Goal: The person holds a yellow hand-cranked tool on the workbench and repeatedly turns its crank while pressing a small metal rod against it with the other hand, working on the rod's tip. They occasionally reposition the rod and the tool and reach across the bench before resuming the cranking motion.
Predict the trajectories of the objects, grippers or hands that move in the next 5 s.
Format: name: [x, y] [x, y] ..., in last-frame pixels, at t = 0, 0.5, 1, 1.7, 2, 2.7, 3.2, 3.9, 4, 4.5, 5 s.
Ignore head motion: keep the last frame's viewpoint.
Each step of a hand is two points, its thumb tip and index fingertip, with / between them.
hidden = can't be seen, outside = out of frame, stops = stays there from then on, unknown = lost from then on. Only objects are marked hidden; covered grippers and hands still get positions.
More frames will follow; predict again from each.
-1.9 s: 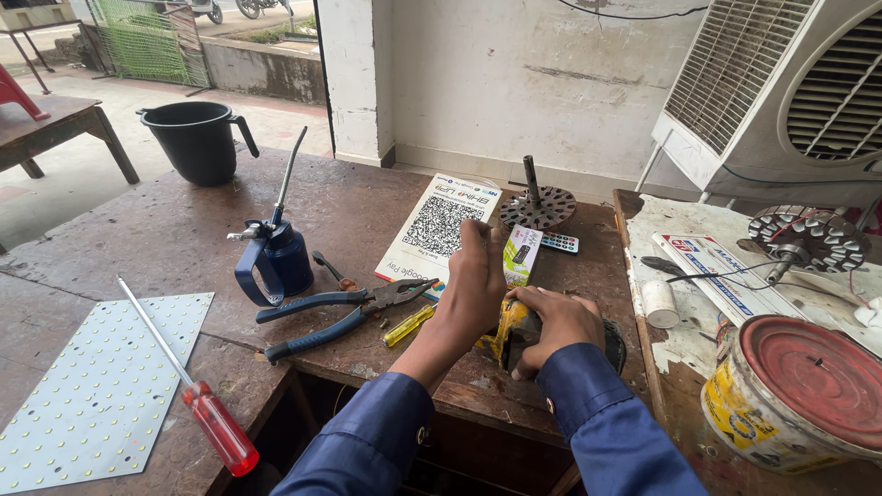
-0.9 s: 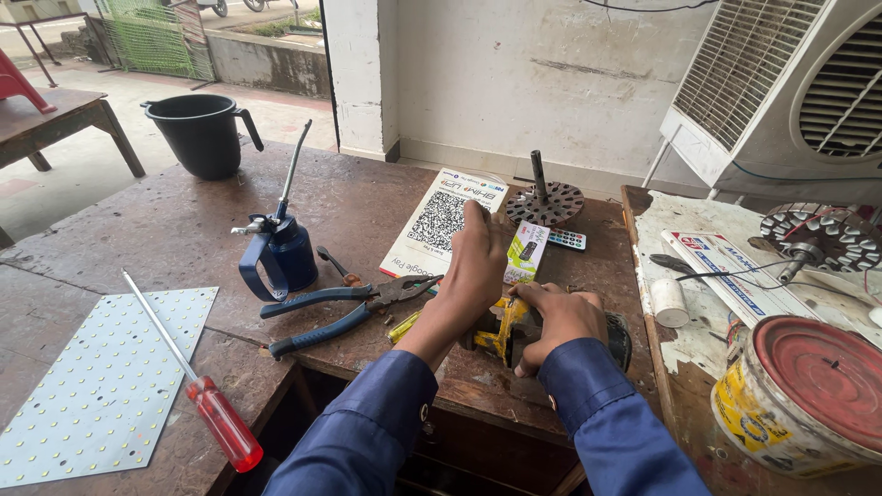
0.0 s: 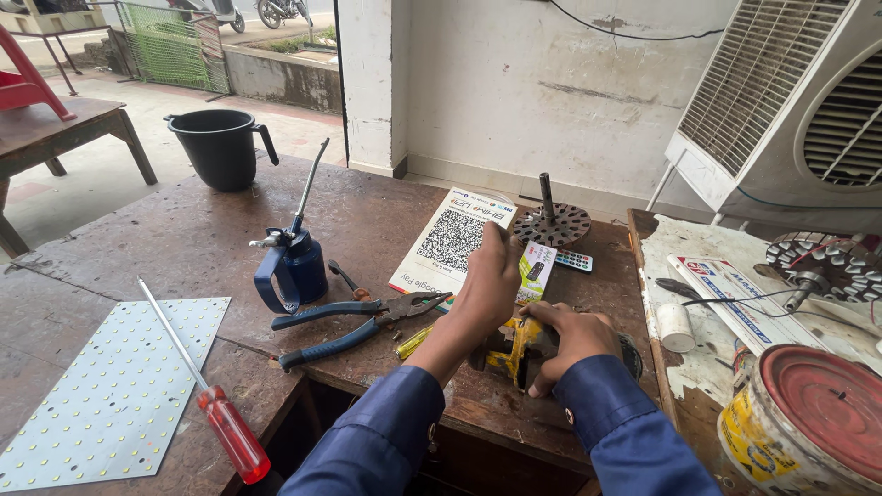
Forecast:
yellow and grey motor pump: [551, 354] [533, 367] [528, 395] [532, 406] [543, 399] [548, 398] [552, 395] [551, 377] [551, 378] [543, 381] [535, 365]
small silver spanner: hidden hidden [437, 419] [437, 421] [405, 399] stops
left hand: [518, 236]/[508, 242] [579, 422]/[580, 400] [445, 411]/[428, 405] [465, 399]/[446, 376] [466, 385]/[454, 357] [476, 367]/[458, 355] [481, 362]/[467, 374] [483, 331]/[471, 364] [484, 328]/[468, 358] [477, 329]/[462, 349] [471, 322]/[447, 348]
right hand: [540, 395]/[530, 308] [533, 359]/[522, 325] [509, 385]/[533, 329] [585, 412]/[607, 377] [596, 411]/[612, 390] [612, 383]/[614, 382] [620, 373]/[626, 374] [603, 372]/[615, 368] [603, 373]/[616, 371] [600, 370]/[628, 382] [539, 377]/[557, 339]

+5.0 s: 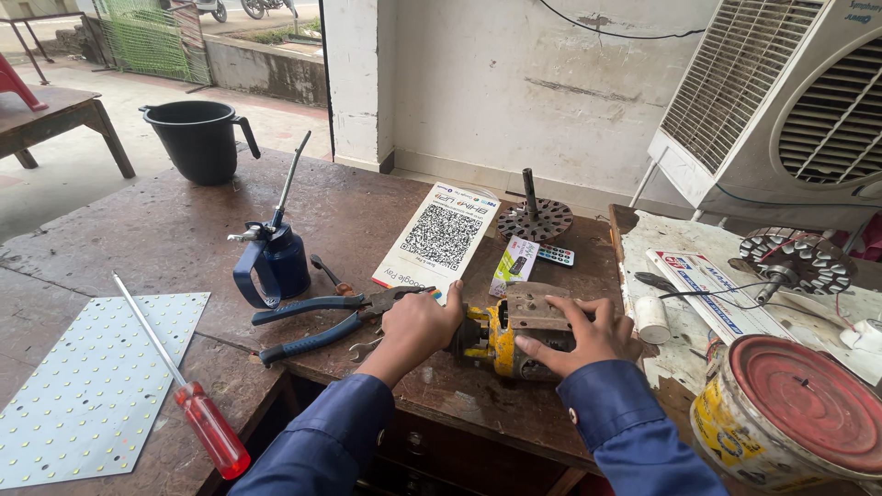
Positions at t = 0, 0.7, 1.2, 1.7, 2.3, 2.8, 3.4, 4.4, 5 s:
yellow and grey motor pump: [531, 335] [517, 348] [516, 355] [516, 365] [522, 367] [524, 372] stops
left hand: [458, 284]/[429, 316] [435, 424]/[446, 409] [436, 425]/[435, 411] [362, 373]/[381, 352] [381, 346]/[390, 330] [456, 376]/[472, 365] [465, 380]/[476, 369] [477, 375]/[475, 368] [464, 381]/[467, 369]
right hand: [535, 348]/[555, 305] [560, 350]/[547, 309] [557, 366]/[548, 321] [555, 384]/[548, 334] [562, 387]/[554, 337] [560, 393]/[552, 342] [567, 396]/[561, 342] stops

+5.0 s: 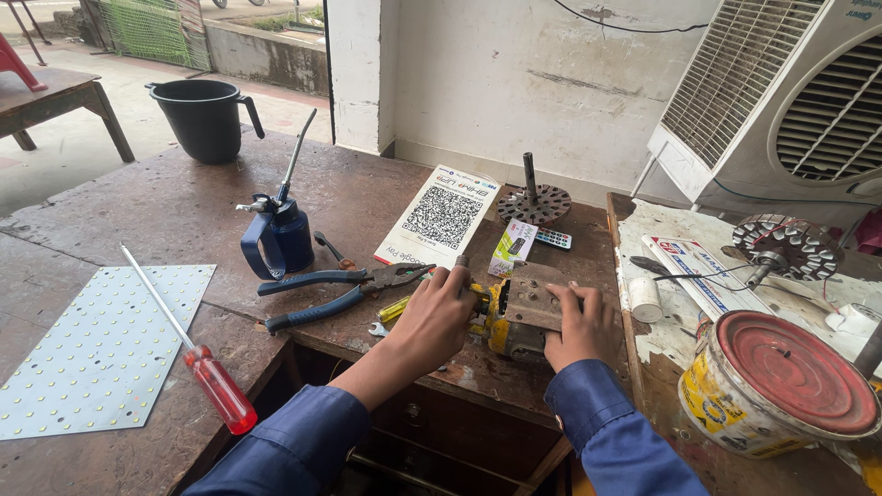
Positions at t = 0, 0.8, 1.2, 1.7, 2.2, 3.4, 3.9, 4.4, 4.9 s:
yellow and grey motor pump: [521, 316] [510, 316] [507, 318] [504, 312] [500, 310] [488, 303] [488, 309] [493, 313] [496, 316]
left hand: [458, 317]/[461, 306] [448, 330]/[457, 320] [449, 330]/[472, 302] [442, 328]/[449, 319] [440, 327]/[462, 305] [423, 323]/[457, 287] [429, 326]/[459, 288] [429, 334]/[460, 297] [429, 339]/[462, 298]
right hand: [557, 340]/[553, 290] [543, 340]/[541, 292] [540, 341]/[539, 293] [536, 338]/[535, 290] [533, 336]/[532, 290] [519, 329]/[537, 278] [518, 342]/[534, 289] [522, 344]/[536, 293] [526, 348]/[541, 295]

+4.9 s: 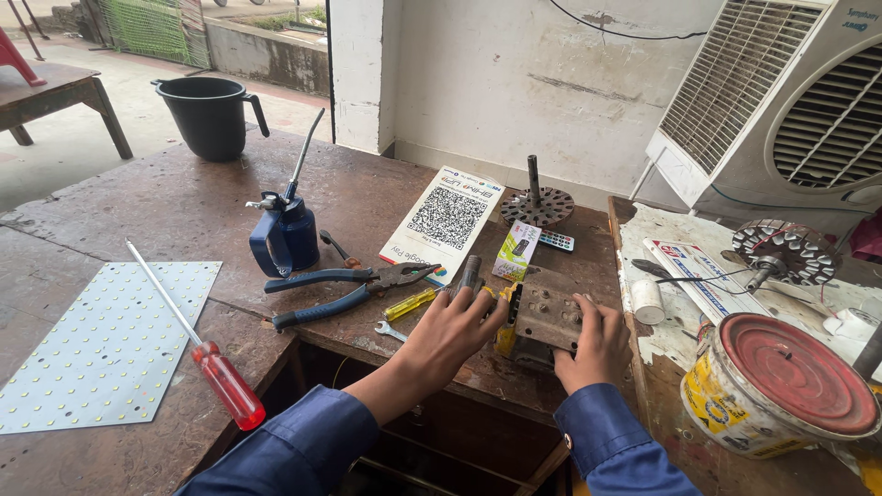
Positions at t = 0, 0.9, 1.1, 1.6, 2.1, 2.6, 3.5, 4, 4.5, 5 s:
left hand: [461, 343]/[499, 301] [477, 335]/[507, 305] [471, 333]/[496, 302] [470, 332]/[496, 300] [472, 332]/[503, 293] [474, 333]/[501, 297] [479, 336]/[513, 294] [486, 342]/[512, 303] [474, 343]/[507, 301] [478, 345]/[509, 304]

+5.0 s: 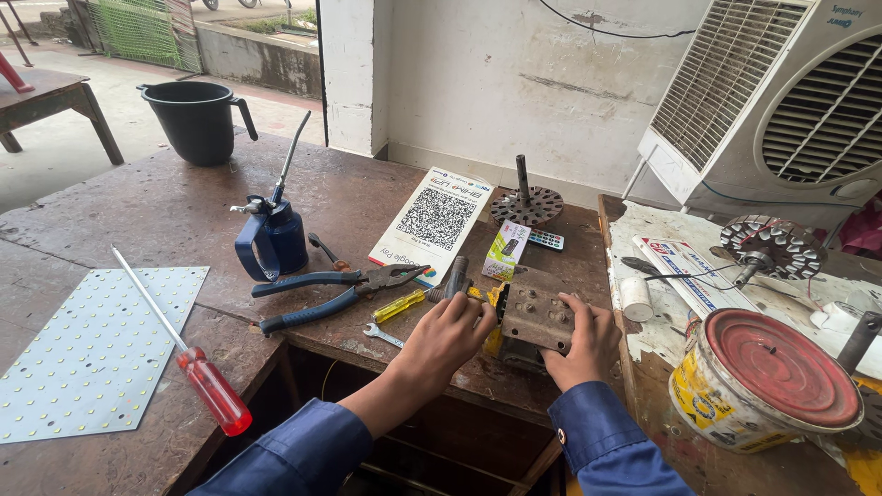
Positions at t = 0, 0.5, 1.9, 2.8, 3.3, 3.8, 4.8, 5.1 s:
yellow and grey motor pump: [521, 320] [521, 318] [517, 318] [510, 315] stops
small silver spanner: [387, 338] [387, 338] [413, 349] [403, 337] [445, 339] [380, 319] [431, 327] [433, 331]
left hand: [458, 347]/[488, 306] [465, 351]/[498, 305] [374, 356]/[390, 334] [353, 360]/[370, 329] [409, 383]/[414, 366] [425, 321]/[422, 318] [441, 329]/[431, 331] [443, 340]/[431, 341]
right hand: [543, 349]/[562, 298] [542, 348]/[561, 296] [525, 354]/[555, 294] [512, 366]/[549, 286] stops

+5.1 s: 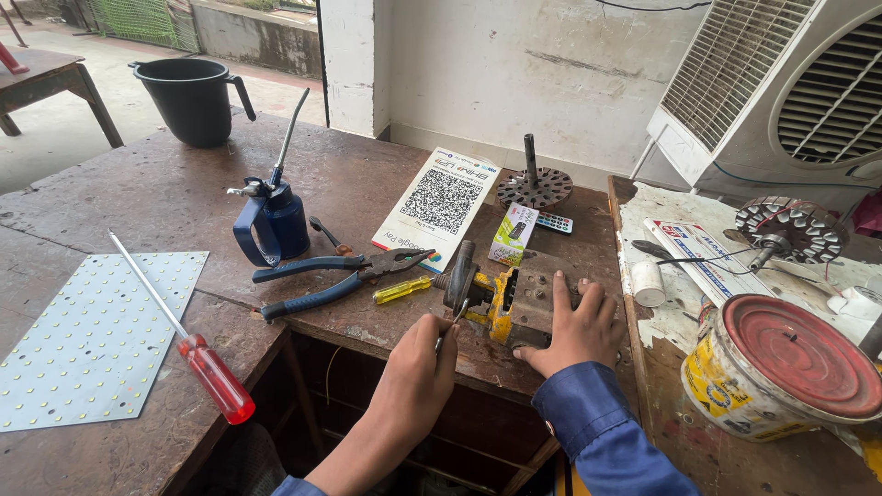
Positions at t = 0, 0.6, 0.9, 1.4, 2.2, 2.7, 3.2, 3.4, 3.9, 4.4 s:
small silver spanner: [449, 325] [452, 310] hidden hidden [446, 331] [453, 327] [451, 333] [465, 340] stops
left hand: [459, 334]/[445, 334] [465, 310]/[451, 305] [493, 229]/[489, 214] [532, 189]/[512, 188] [450, 358]/[445, 345] [447, 360]/[453, 338] [430, 389]/[438, 341] [443, 396]/[445, 354] [457, 373]/[452, 362] [454, 385]/[453, 352]

